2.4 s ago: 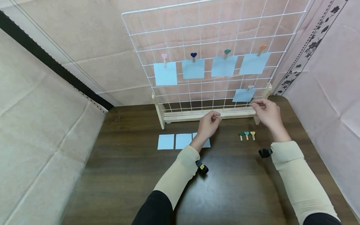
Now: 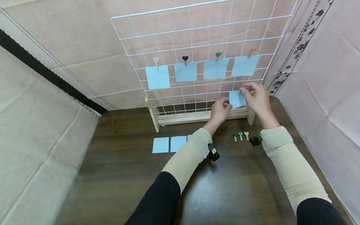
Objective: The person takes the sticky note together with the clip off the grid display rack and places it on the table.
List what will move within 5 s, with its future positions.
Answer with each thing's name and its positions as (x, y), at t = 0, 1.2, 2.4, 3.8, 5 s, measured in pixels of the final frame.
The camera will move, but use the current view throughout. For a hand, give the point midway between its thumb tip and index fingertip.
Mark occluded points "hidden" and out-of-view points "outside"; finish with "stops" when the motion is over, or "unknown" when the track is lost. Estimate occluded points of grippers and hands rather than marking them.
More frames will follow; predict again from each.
light blue sticky note: (237, 99) (237, 100) (229, 104) (220, 115) (218, 124)
white heart clip: (243, 90) (242, 90) (243, 93) (250, 102) (250, 114)
left hand: (230, 102) (228, 102) (219, 106) (211, 118) (208, 127)
right hand: (241, 87) (242, 86) (244, 89) (249, 99) (249, 110)

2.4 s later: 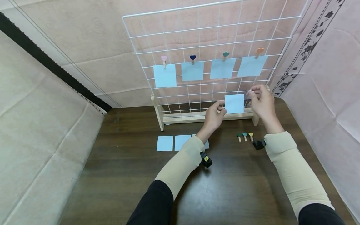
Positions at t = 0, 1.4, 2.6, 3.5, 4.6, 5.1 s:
light blue sticky note: (235, 104) (226, 115) (223, 124) (221, 129) (220, 136) (219, 138)
white heart clip: (249, 93) (256, 103) (255, 114) (255, 121) (258, 132) (257, 135)
left hand: (224, 105) (216, 118) (213, 126) (212, 131) (212, 137) (210, 136)
right hand: (250, 89) (255, 99) (254, 110) (254, 117) (256, 128) (255, 132)

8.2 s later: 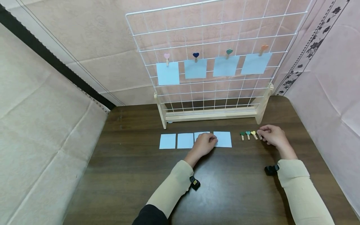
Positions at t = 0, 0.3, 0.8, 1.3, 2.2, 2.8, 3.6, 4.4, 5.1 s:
left hand: (216, 139) (215, 140) (210, 139) (202, 135) (185, 132) (175, 125) (167, 108) (160, 91) (158, 82)
right hand: (258, 130) (259, 129) (254, 124) (236, 123) (203, 120) (194, 110) (185, 88) (173, 66) (164, 56)

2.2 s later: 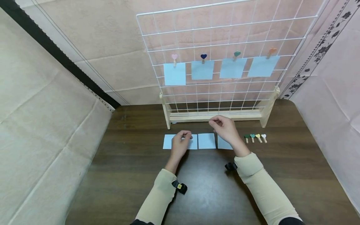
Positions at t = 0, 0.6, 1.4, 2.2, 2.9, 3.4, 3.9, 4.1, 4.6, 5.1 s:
left hand: (190, 133) (179, 125) (172, 108) (166, 91) (165, 82) (165, 80) stops
right hand: (208, 121) (200, 111) (191, 89) (180, 67) (171, 57) stops

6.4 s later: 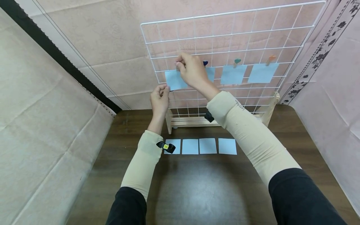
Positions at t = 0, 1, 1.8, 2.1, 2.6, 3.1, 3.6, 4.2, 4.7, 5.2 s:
light blue sticky note: (175, 80) (175, 81) (176, 85) (175, 88) (176, 92) (177, 97) (178, 101) (176, 106) (175, 112) (175, 120)
pink heart clip: (178, 66) (184, 68) (196, 70) (200, 74) (206, 80) (212, 87) (216, 91) (221, 99) (226, 104) (231, 111)
left hand: (167, 86) (166, 88) (166, 92) (166, 94) (166, 98) (167, 104) (168, 107) (167, 112) (166, 117) (166, 125)
right hand: (175, 62) (182, 64) (194, 67) (199, 71) (204, 76) (210, 83) (214, 88) (219, 95) (225, 100) (230, 108)

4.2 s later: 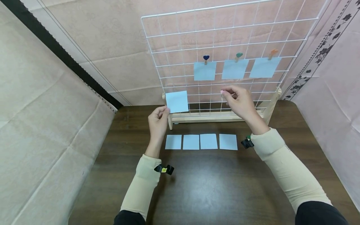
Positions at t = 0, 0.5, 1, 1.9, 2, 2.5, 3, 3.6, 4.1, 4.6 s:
light blue sticky note: (177, 102) (176, 107) (176, 115) (173, 127) (172, 128) (171, 134) (170, 139) (170, 146) (170, 151) (171, 156)
pink heart clip: (222, 94) (228, 99) (233, 107) (241, 121) (242, 122) (244, 128) (245, 133) (246, 138) (248, 140) (248, 142)
left hand: (168, 108) (167, 113) (167, 121) (164, 132) (163, 133) (162, 139) (161, 145) (161, 150) (161, 155) (162, 159)
right hand: (220, 91) (226, 95) (231, 103) (241, 118) (242, 119) (243, 124) (244, 130) (245, 135) (247, 137) (246, 139)

